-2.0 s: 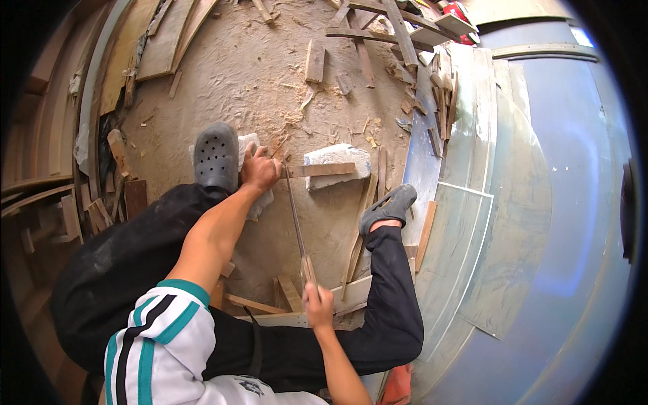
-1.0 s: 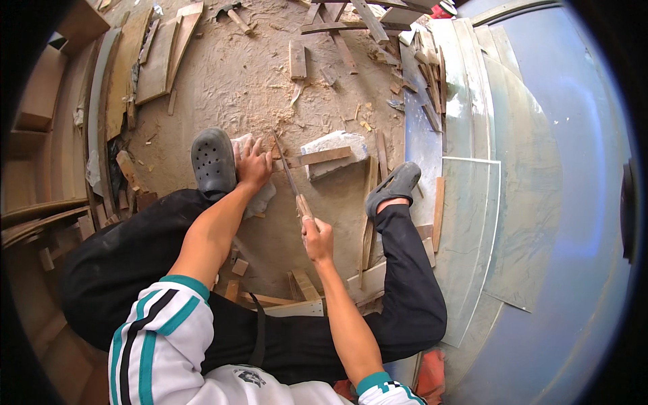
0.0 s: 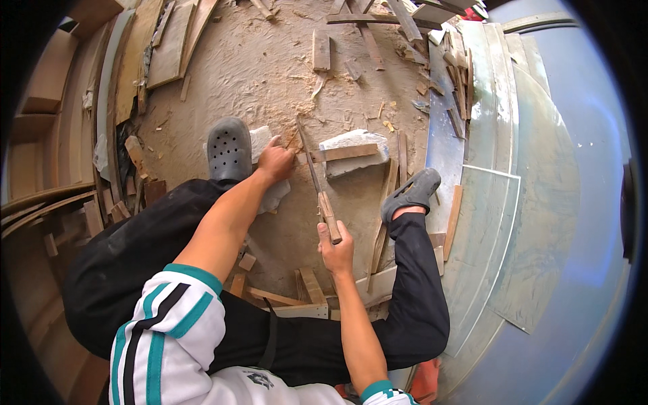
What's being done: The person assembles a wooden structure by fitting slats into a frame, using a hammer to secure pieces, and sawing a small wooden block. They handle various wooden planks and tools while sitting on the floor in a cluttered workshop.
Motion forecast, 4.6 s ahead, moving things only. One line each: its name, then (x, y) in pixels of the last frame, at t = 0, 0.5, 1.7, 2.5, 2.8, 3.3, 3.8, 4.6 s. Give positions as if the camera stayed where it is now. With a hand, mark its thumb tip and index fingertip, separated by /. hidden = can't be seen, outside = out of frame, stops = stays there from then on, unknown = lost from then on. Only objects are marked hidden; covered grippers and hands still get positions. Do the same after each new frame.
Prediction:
hand saw with wooden handle: (319, 187) (318, 196) (320, 210) (323, 229) (318, 207) (323, 226) (314, 185) (315, 205)
right hand: (316, 226)/(322, 237) (324, 240)/(328, 252) (322, 249)/(324, 257) (323, 262)/(327, 270) (320, 250)/(324, 259) (322, 259)/(326, 267) (316, 231)/(318, 239) (322, 236)/(318, 255)

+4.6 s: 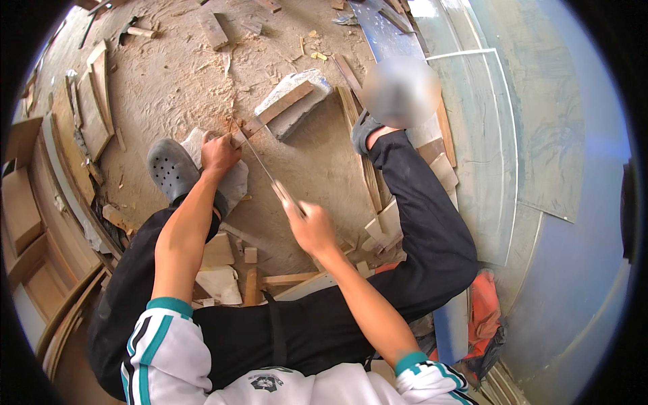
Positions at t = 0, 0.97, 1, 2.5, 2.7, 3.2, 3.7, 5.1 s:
hand saw with wooden handle: (269, 176) (280, 170) (270, 153) (283, 173) (298, 191) (275, 163) (265, 152) (302, 201)
right hand: (289, 205)/(298, 224) (298, 191)/(306, 208) (293, 179)/(300, 198) (299, 197)/(310, 216) (315, 216)/(328, 233) (294, 187)/(304, 206) (286, 179)/(297, 199) (316, 223)/(327, 240)

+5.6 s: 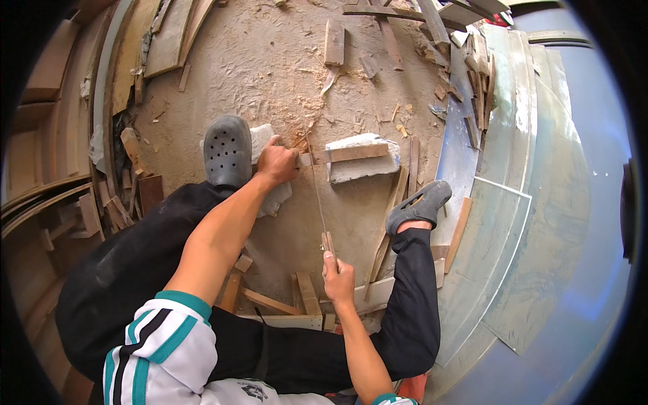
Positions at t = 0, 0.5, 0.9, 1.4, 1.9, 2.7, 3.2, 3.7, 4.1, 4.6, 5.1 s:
hand saw with wooden handle: (323, 221) (326, 219) (328, 220) (323, 233) (325, 227) (324, 231) (319, 200) (320, 223) (317, 208) (344, 252) (338, 264)
left hand: (291, 166)/(289, 161) (289, 167)/(288, 160) (288, 164)/(286, 158) (290, 162)/(288, 155) (292, 162)/(291, 157) (289, 164)/(288, 159) (293, 163)/(290, 157) (289, 162)/(287, 157) (290, 160)/(288, 154) (300, 162)/(295, 145) (296, 162)/(298, 148)
right hand: (329, 251)/(328, 274) (337, 259)/(332, 281) (339, 251)/(336, 276) (328, 265)/(324, 284) (334, 260)/(327, 284) (329, 265)/(327, 283) (323, 239)/(319, 251) (324, 255)/(316, 265) (318, 238)/(314, 252) (348, 291)/(348, 305) (342, 298)/(342, 308)

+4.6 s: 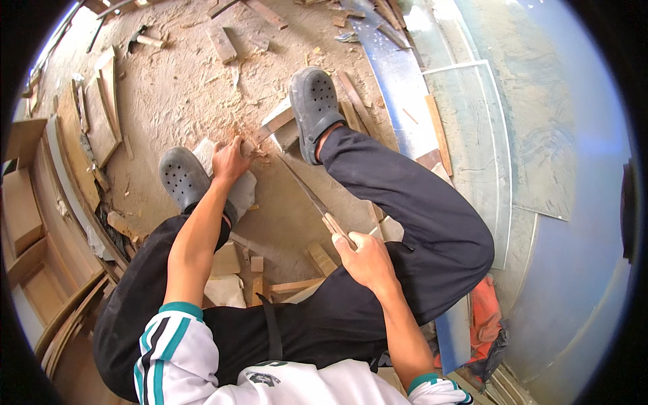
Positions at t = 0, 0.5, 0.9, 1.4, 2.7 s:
hand saw with wooden handle: (317, 202) (315, 215) (337, 223) (336, 206) (296, 223)
short brown wooden slat: (280, 119) (280, 119) (280, 119) (280, 119) (187, 112)
left hand: (254, 154)/(242, 142) (250, 155)/(245, 143) (253, 171)/(252, 150) (252, 162)/(248, 161) (174, 147)/(172, 142)
right hand: (339, 236)/(352, 250) (335, 244)/(348, 256) (350, 240)/(363, 257) (349, 228)/(364, 248) (299, 242)/(327, 249)

